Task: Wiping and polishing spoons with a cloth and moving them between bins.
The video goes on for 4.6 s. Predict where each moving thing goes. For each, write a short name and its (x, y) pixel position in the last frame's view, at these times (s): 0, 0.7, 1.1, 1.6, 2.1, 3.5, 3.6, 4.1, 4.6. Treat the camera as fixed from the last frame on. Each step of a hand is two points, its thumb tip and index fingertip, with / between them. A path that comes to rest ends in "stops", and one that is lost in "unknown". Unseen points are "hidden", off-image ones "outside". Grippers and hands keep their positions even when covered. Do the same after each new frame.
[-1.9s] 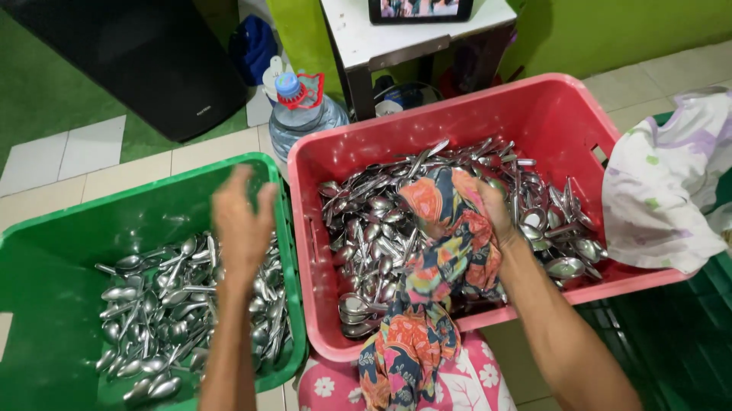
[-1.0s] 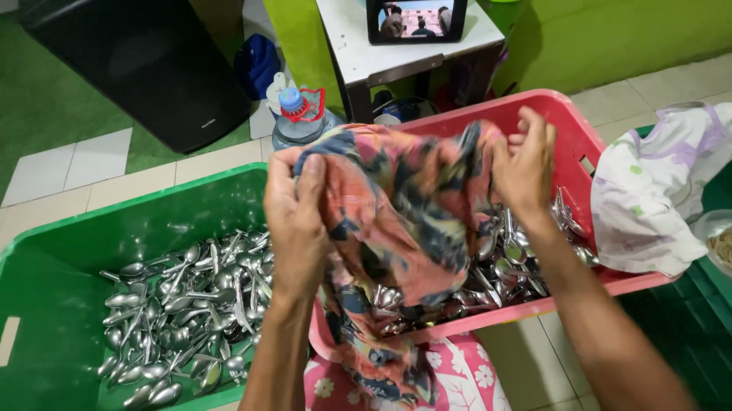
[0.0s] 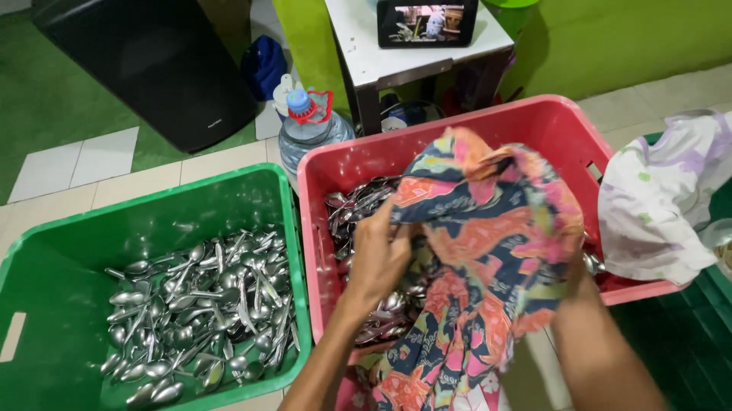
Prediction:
floral cloth: (475, 257) (460, 263) (478, 283) (470, 288) (470, 278) (436, 312) (437, 314) stops
handful of metal spoons: hidden hidden hidden hidden (408, 212) (383, 214) (376, 214) (387, 236) (388, 234)
left hand: (416, 226)/(426, 211) (442, 232)/(438, 253) (444, 281)/(437, 279) (422, 229)/(423, 222) (418, 223)/(417, 220) (383, 237)/(388, 233) (372, 237)/(381, 237) (389, 247)/(398, 247) (391, 249)/(400, 249)
right hand: (513, 181)/(504, 162) (490, 201)/(477, 200) (544, 171)/(517, 162) (512, 184)/(513, 187) (502, 184)/(501, 186) (410, 218)/(416, 203) (420, 221)/(423, 201) (407, 242)/(408, 220) (406, 241)/(412, 219)

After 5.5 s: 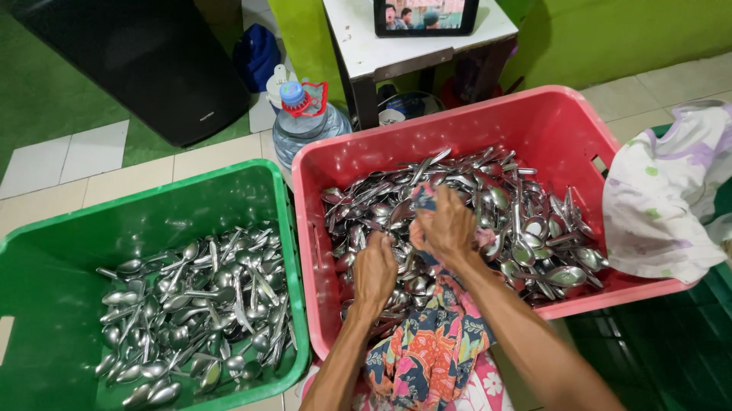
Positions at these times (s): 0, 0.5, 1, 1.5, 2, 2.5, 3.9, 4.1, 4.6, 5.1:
floral cloth: (437, 314) (437, 322) (436, 301) (435, 299) (427, 309) (435, 321) (434, 324) (435, 324) (433, 321) (437, 312)
handful of metal spoons: (391, 224) (381, 229) (390, 215) (414, 208) (380, 233) (374, 232) (363, 232) (364, 231) (372, 232) (359, 242)
left hand: (385, 244)/(393, 246) (389, 248)/(401, 246) (382, 238)/(389, 230) (399, 227)/(415, 229) (366, 203)/(379, 193) (366, 203)/(382, 194) (332, 206)/(350, 211) (334, 205)/(352, 210) (368, 236)/(370, 231) (360, 257)/(355, 264)
right hand: (421, 213)/(434, 194) (404, 233)/(392, 203) (424, 197)/(427, 198) (417, 205)/(422, 211) (383, 235)/(390, 241) (389, 252)/(374, 225) (394, 272)/(383, 254) (399, 270)/(384, 251) (397, 261)/(394, 253) (401, 222)/(416, 216)

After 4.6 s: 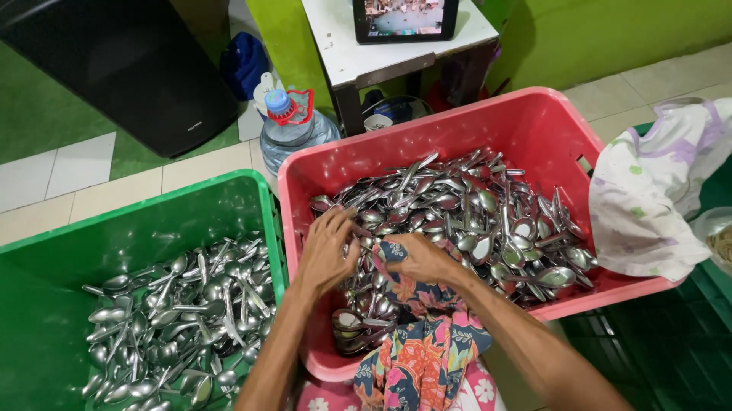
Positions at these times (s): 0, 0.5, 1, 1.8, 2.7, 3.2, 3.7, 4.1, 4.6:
handful of metal spoons: (360, 237) (346, 249) (370, 235) (365, 235) (363, 243) (360, 247) (356, 252) (337, 251) (344, 239)
left hand: (356, 242)/(358, 237) (348, 264)/(343, 271) (373, 250)/(382, 263) (371, 266)/(371, 258) (368, 267)/(372, 260) (355, 273)/(362, 267) (347, 279)/(354, 273) (309, 275)/(327, 258) (336, 248)/(347, 225)
right hand: (386, 266)/(382, 258) (388, 227)/(403, 220) (389, 220)/(382, 207) (390, 214)/(389, 207) (394, 250)/(386, 234) (391, 250)/(385, 233) (390, 250)/(386, 233) (404, 225)/(399, 215) (389, 248)/(389, 231)

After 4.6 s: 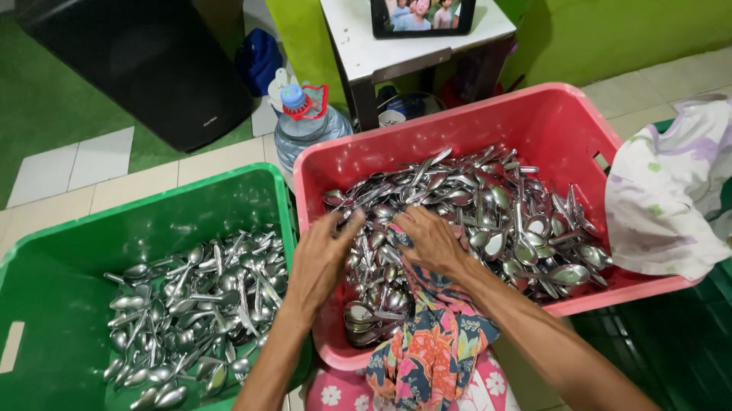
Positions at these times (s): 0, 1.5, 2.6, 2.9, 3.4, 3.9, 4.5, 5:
floral cloth: (437, 325) (437, 324) (436, 319) (438, 309) (439, 313) (439, 306) (440, 311) (431, 309)
handful of metal spoons: (357, 234) (395, 231) (397, 228) (407, 229) (407, 227) (413, 213) (412, 213) (376, 230)
left hand: (349, 243)/(360, 220) (399, 240)/(409, 252) (399, 243)/(403, 246) (408, 246)/(406, 249) (405, 257)/(406, 251) (402, 242)/(408, 254) (412, 236)/(409, 239) (363, 210)/(364, 191)
right hand: (400, 246)/(400, 228) (407, 230)/(406, 218) (400, 222)/(395, 209) (422, 205)/(424, 199) (419, 209)/(418, 195) (431, 198)/(418, 204) (406, 214)/(409, 217) (412, 216)/(405, 206)

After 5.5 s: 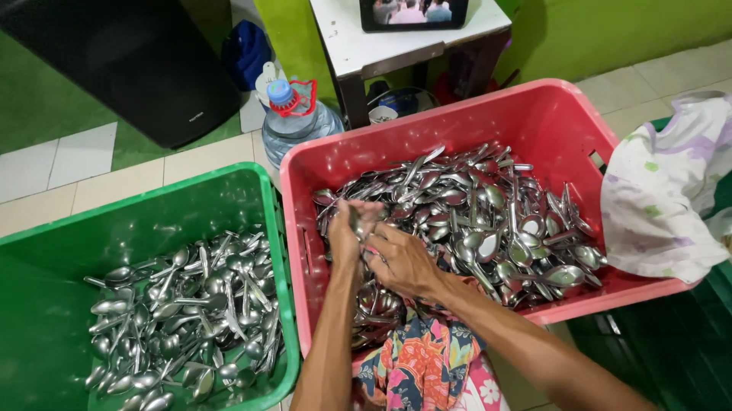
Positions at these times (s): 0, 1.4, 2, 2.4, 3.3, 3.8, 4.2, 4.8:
floral cloth: (423, 337) (426, 329) (444, 280) (446, 281) (441, 297) (411, 341) (413, 334) (411, 335)
handful of metal spoons: (361, 228) (345, 241) (255, 253) hidden hidden hidden hidden hidden
handful of metal spoons: hidden hidden hidden hidden (341, 229) (359, 245) (363, 244) (365, 237)
left hand: (338, 200)/(366, 201) (335, 238)/(341, 233) (267, 240)/(255, 224) (389, 224)/(384, 215) (355, 244)/(341, 229) (354, 244)/(359, 240) (356, 246)/(368, 238) (363, 237)/(369, 237)
right hand: (366, 257)/(367, 254) (395, 226)/(391, 211) (511, 171)/(506, 174) (491, 168)/(491, 175) (450, 189)/(450, 188) (373, 242)/(370, 213) (383, 253)/(387, 240) (383, 250)/(393, 240)

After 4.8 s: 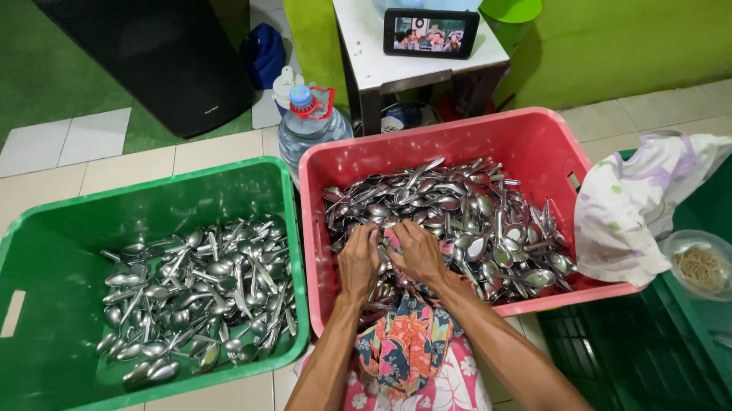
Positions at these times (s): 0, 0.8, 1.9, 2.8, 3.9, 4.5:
floral cloth: (408, 325) (414, 288) (414, 271) (416, 293) (410, 265) (408, 261)
handful of metal spoons: (376, 234) (369, 200) (356, 177) (368, 197) (385, 185) (395, 167)
left hand: (375, 234)/(379, 234) (373, 195)/(380, 201) (346, 193)/(360, 195) (364, 209)/(374, 213) (377, 200)/(383, 209) (387, 204)/(389, 220)
right hand: (388, 249)/(398, 240) (373, 220)/(382, 223) (394, 183)/(387, 169) (381, 189)/(379, 187) (402, 170)/(394, 174) (374, 186)/(381, 194)

